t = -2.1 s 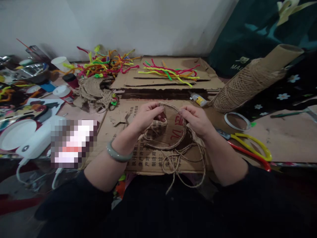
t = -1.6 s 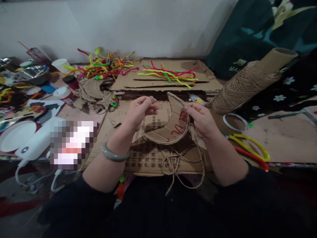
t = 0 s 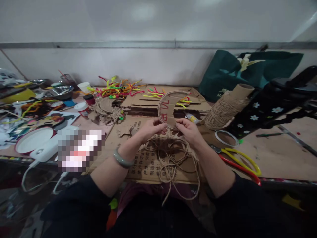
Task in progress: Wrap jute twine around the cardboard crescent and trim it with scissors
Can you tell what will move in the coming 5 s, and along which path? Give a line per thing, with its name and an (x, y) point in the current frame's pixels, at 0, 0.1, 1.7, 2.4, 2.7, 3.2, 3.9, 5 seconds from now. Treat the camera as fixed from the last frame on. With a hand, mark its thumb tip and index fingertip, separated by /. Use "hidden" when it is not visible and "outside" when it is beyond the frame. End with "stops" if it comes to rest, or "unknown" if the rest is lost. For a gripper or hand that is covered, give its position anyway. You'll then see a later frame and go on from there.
twine-edged cardboard crescent: (166, 110) (164, 111) (151, 141) (150, 142) (152, 141) (152, 140) (152, 138) (151, 137)
scissors with red and yellow handles: (220, 151) (220, 151) hidden hidden (222, 204) (217, 209) (211, 209) (208, 209)
left hand: (170, 125)/(167, 125) (170, 126)/(168, 126) (159, 155)/(160, 150) (158, 155)/(160, 151) (158, 155)/(159, 151) (158, 155)/(160, 152) (158, 154)/(159, 150) (158, 154)/(158, 149)

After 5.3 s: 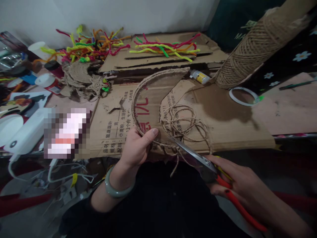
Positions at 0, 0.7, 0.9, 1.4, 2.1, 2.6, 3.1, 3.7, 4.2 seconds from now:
twine-edged cardboard crescent: (147, 106) (147, 106) (147, 106) (146, 105) (144, 104) (140, 105) (143, 105) (142, 105) (145, 106)
left hand: (160, 127)/(160, 121) (159, 128)/(159, 121) (160, 128)/(159, 121) (158, 128)/(158, 121) (157, 128)/(156, 115) (155, 127)/(155, 117) (157, 129)/(157, 115) (156, 128)/(155, 114) (158, 129)/(158, 116)
right hand: (211, 182)/(200, 160) (205, 184)/(201, 161) (206, 181)/(200, 162) (203, 180)/(198, 159) (202, 181)/(198, 158) (209, 175)/(203, 158) (206, 183)/(203, 158) (206, 177)/(202, 158) (208, 177)/(199, 160)

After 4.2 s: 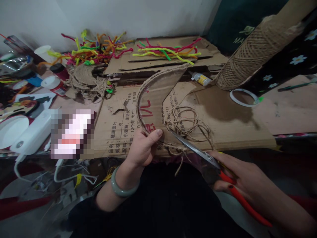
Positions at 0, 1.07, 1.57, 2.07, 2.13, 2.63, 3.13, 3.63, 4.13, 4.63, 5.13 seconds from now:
twine-edged cardboard crescent: (151, 107) (149, 107) (149, 106) (147, 107) (146, 107) (166, 123) (164, 135) (164, 130) (164, 133) (169, 132) (169, 131)
scissors with red and yellow handles: (219, 167) (216, 168) (219, 171) (229, 164) (230, 163) (231, 157) (249, 171) (244, 163) (249, 164) (235, 171) (236, 172)
left hand: (163, 129)/(163, 117) (162, 129)/(163, 121) (163, 130)/(162, 123) (162, 128)/(161, 115) (163, 129)/(161, 115) (187, 149)/(184, 132) (177, 143)/(175, 134) (177, 139)/(175, 132) (175, 137)/(174, 126) (181, 137)/(178, 127) (182, 137)/(179, 126)

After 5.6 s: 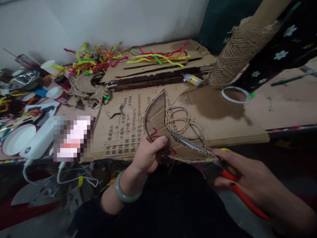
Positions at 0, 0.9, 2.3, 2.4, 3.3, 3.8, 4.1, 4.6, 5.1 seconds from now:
twine-edged cardboard crescent: (158, 131) (158, 131) (152, 128) (149, 125) (152, 124) (155, 108) (156, 110) (159, 107) (152, 106)
scissors with red and yellow handles: (221, 165) (222, 165) (242, 130) (232, 119) (220, 115) stops
left hand: (169, 136)/(169, 129) (169, 136)/(168, 129) (162, 129)/(162, 122) (157, 126)/(158, 118) (156, 127)/(157, 121) (158, 127)/(160, 127) (153, 124)/(157, 126) (162, 129)/(164, 132) (166, 131)/(167, 130)
right hand: (211, 174)/(206, 155) (213, 176)/(210, 154) (233, 142)/(238, 125) (232, 130)/(236, 115) (176, 139)/(171, 138) (172, 129)/(169, 126) (173, 130)/(170, 126) (175, 128)/(171, 125) (174, 130)/(169, 123)

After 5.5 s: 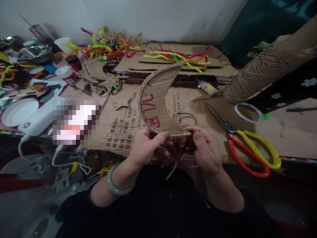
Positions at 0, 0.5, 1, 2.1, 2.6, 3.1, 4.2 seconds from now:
twine-edged cardboard crescent: (154, 106) (154, 104) (152, 108) (154, 104) (157, 102) (166, 108) (170, 145)
left hand: (169, 132)/(169, 130) (171, 133)/(172, 131) (177, 138)/(179, 132) (173, 135)/(175, 134) (177, 138)/(179, 136) (167, 129)/(169, 130) (158, 135)/(159, 139)
right hand: (191, 130)/(181, 130) (185, 133)/(180, 135) (182, 134)/(178, 141) (178, 137)/(176, 136) (181, 136)/(180, 140) (189, 136)/(183, 130) (182, 136)/(177, 133)

